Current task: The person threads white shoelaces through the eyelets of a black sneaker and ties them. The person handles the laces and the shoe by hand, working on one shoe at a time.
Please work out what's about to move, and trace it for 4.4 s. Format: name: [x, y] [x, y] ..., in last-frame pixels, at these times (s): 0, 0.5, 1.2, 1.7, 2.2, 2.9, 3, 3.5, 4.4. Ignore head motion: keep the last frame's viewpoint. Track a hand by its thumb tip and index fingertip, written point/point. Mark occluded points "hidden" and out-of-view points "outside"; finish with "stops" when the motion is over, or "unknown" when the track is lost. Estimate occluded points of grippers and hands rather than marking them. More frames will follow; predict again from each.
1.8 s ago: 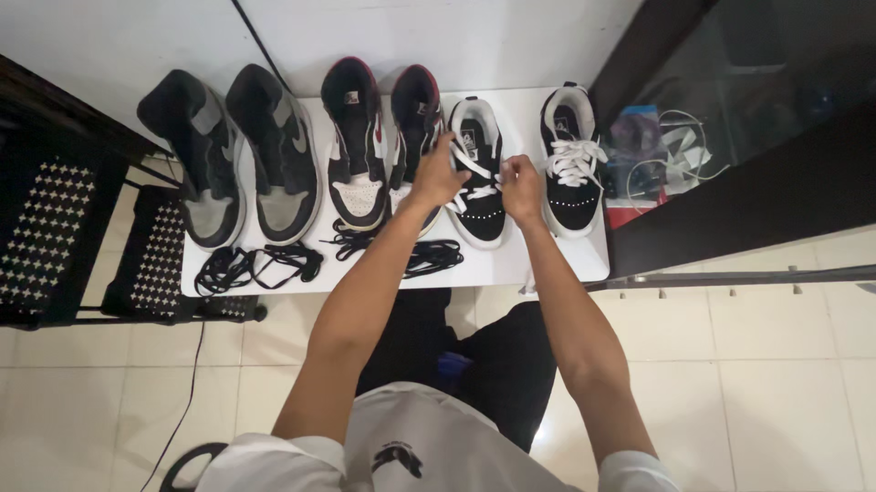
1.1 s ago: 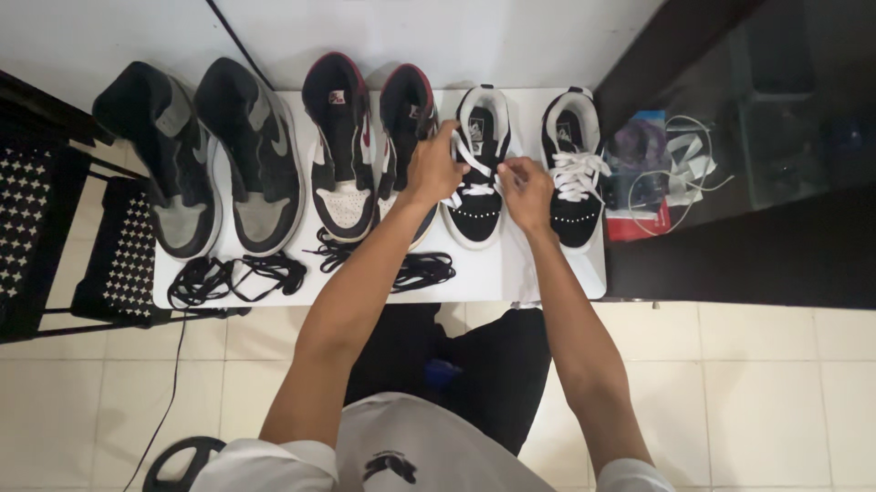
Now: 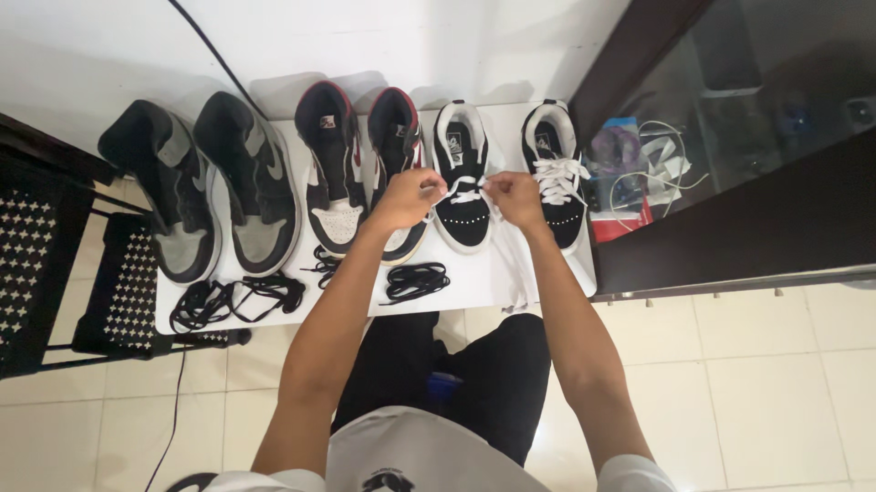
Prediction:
left hand: [443, 191]/[441, 187] [446, 192]/[444, 189] [439, 184]/[439, 178] [458, 187]/[455, 176] [458, 187]/[453, 179] [447, 166]/[459, 176] [444, 169]/[456, 176] [447, 174]/[460, 180] [452, 191]/[457, 186]
right hand: [487, 188]/[489, 184] [492, 189]/[488, 183] [509, 173]/[504, 178] [494, 177]/[505, 178] [512, 183]/[502, 179] [493, 195]/[486, 180] [496, 203]/[483, 181] [491, 196]/[486, 185] [501, 215]/[484, 190]

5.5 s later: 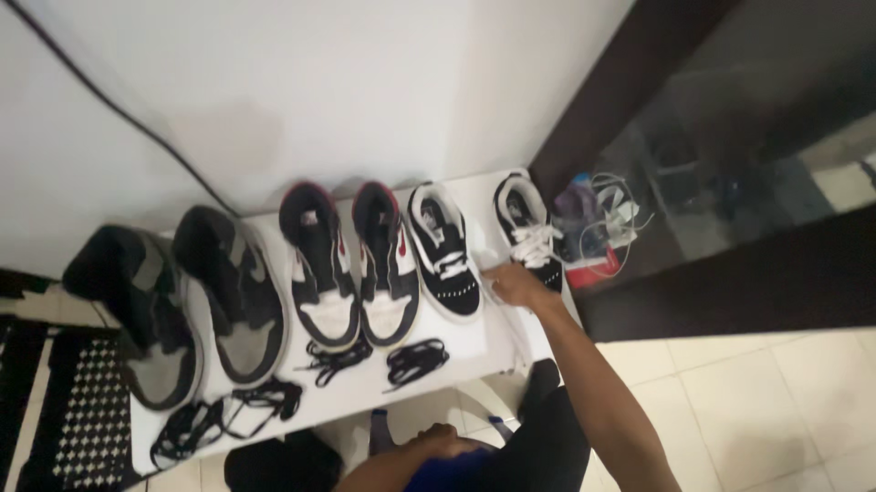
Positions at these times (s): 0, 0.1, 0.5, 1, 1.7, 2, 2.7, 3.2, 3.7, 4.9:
white shoelace: [476, 271] [470, 275] [477, 292] [475, 221] [483, 227] [481, 221] [484, 218] [481, 227] stops
black low-top sneaker with white trim: [443, 253] [443, 253] [443, 253] [443, 253] [461, 217] [460, 210] [455, 212] [452, 221] stops
blue plastic stool: [452, 473] [455, 466] [456, 436] [432, 363] [452, 377] stops
left hand: [479, 446]/[455, 437] [473, 441]/[452, 433] [465, 420]/[453, 417] [474, 394]/[474, 395] [459, 222]/[460, 204] [453, 219]/[454, 204] [454, 232]/[448, 206] [431, 218]/[445, 211] [459, 224]/[456, 217] [465, 222]/[462, 215]
right hand: [499, 285]/[483, 273] [493, 290]/[479, 280] [492, 294]/[485, 296] [485, 224]/[482, 217] [485, 234]/[488, 229] [490, 225]/[494, 229] [511, 221]/[515, 227] [506, 222]/[507, 218] [480, 224]/[481, 215] [480, 227]/[483, 219]

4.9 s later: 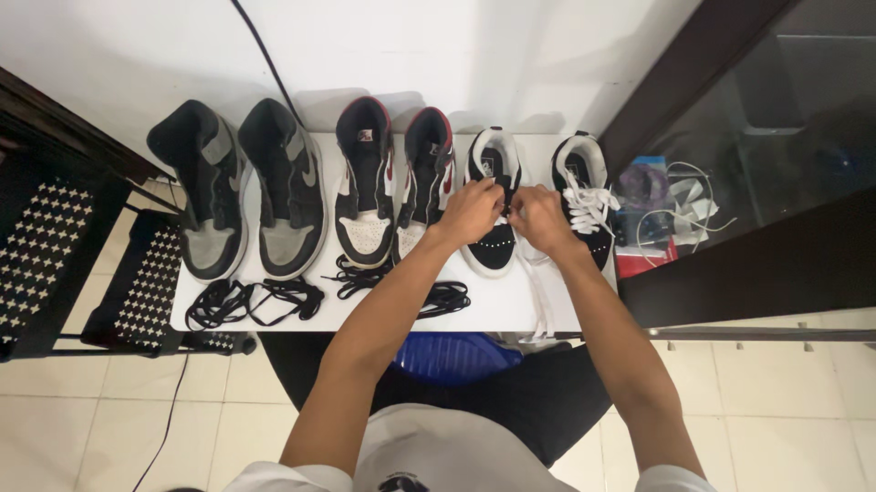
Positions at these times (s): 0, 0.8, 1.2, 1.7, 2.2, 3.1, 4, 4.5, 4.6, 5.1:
white shoelace: [509, 219] [508, 208] [507, 211] [512, 222] [512, 210] [507, 203] [499, 196] [520, 214] [526, 207] [513, 155]
left hand: [499, 208]/[498, 200] [494, 206]/[504, 195] [496, 207]/[504, 197] [493, 215]/[504, 204] [493, 224]/[489, 209] [519, 242]/[522, 228] [443, 128]/[455, 105] [524, 241]/[535, 224] [521, 231]/[535, 238] [478, 146]/[492, 137]
right hand: [513, 216]/[517, 208] [512, 206]/[514, 193] [514, 206]/[515, 195] [521, 214]/[520, 208] [526, 204]/[526, 196] [507, 162]/[503, 147] [512, 227]/[524, 218] [522, 193]/[524, 173] [533, 175]/[532, 158] [545, 183]/[551, 187]

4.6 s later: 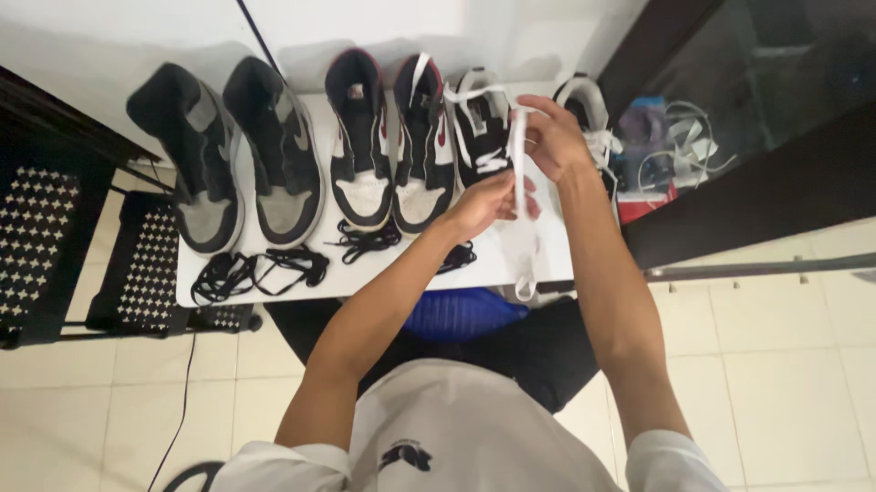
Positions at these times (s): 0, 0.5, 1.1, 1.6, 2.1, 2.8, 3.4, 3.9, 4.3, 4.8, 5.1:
white shoelace: [517, 153] [499, 98] [504, 128] [476, 126] [495, 146] [486, 145] [488, 144] [485, 146] [489, 144] [484, 147] [483, 154]
left hand: [514, 178]/[528, 185] [461, 85]/[475, 74] [456, 129]/[457, 132] [476, 116]/[466, 114] [483, 140]/[461, 136] [475, 140]/[469, 136] [472, 139]/[469, 132] [475, 142]/[470, 138] [476, 141]/[471, 139] [477, 145]/[475, 160] [471, 152]/[473, 160]
right hand: [522, 119]/[520, 101] [535, 128]/[542, 132] [566, 113]/[560, 113] [478, 141]/[471, 96] [501, 141]/[500, 131] [489, 151]/[487, 141] [492, 147]/[490, 138] [493, 153]/[488, 147] [490, 155]/[490, 148] [492, 154]/[486, 155] [491, 160]/[485, 156]

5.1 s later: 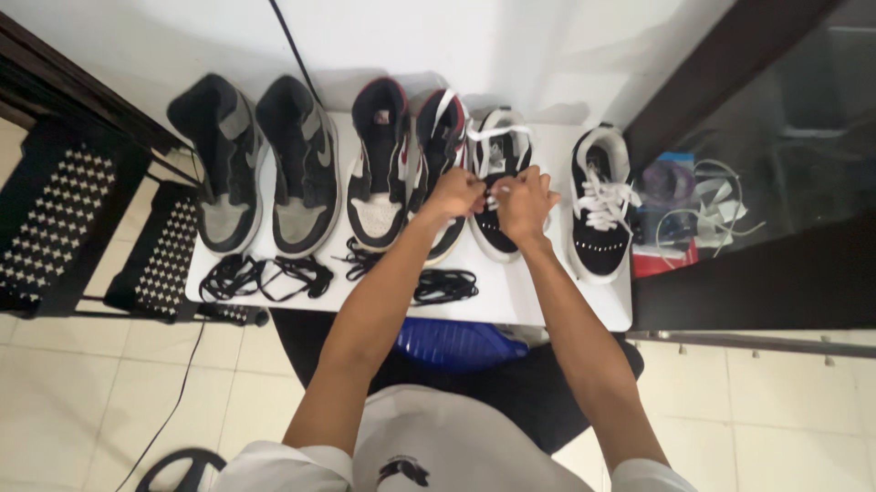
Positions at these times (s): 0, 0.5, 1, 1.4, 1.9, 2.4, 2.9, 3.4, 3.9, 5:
left hand: [482, 185]/[483, 192] [475, 193]/[482, 188] [484, 196]/[485, 186] [483, 193]/[482, 188] [481, 193]/[477, 191] [399, 153]/[400, 153] [462, 197]/[467, 169] [410, 167]/[405, 169] [473, 202]/[475, 185] [449, 191]/[455, 184]
right hand: [499, 196]/[494, 191] [500, 190]/[499, 187] [501, 186]/[504, 180] [497, 190]/[497, 185] [496, 190]/[507, 176] [496, 214]/[555, 180] [513, 210]/[549, 184] [513, 216]/[554, 174] [509, 217]/[531, 172] [545, 199]/[544, 202]

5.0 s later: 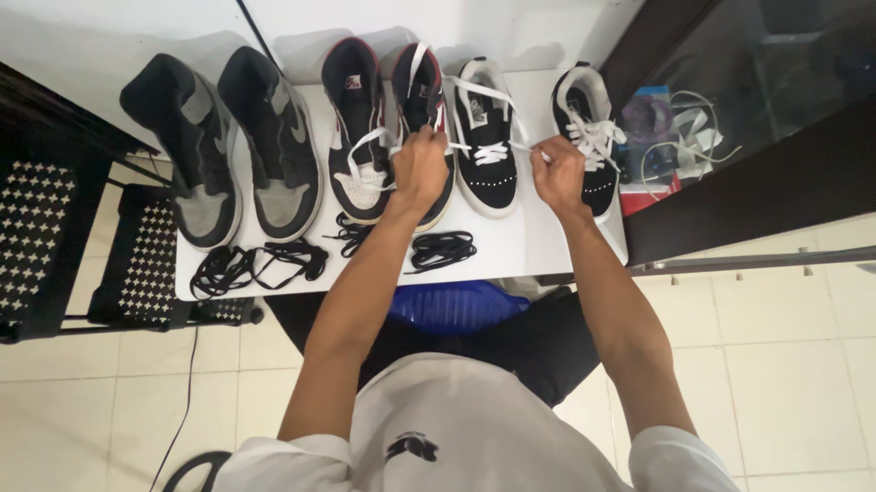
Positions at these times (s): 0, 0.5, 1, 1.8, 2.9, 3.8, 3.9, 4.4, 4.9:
left hand: [435, 157]/[440, 148] [441, 150]/[446, 140] [482, 139]/[464, 115] [478, 142]/[464, 106] [478, 134]/[465, 125] [478, 136]/[461, 128] [473, 136]/[460, 129] [453, 157]/[458, 148] [456, 153]/[455, 143]
right hand: [534, 149]/[534, 151] [538, 144]/[562, 162] [510, 137]/[519, 124] [540, 125]/[537, 118] [512, 145]/[526, 117] [497, 143]/[509, 122] [506, 145]/[516, 134] [518, 163]/[518, 165] [520, 163]/[519, 154]

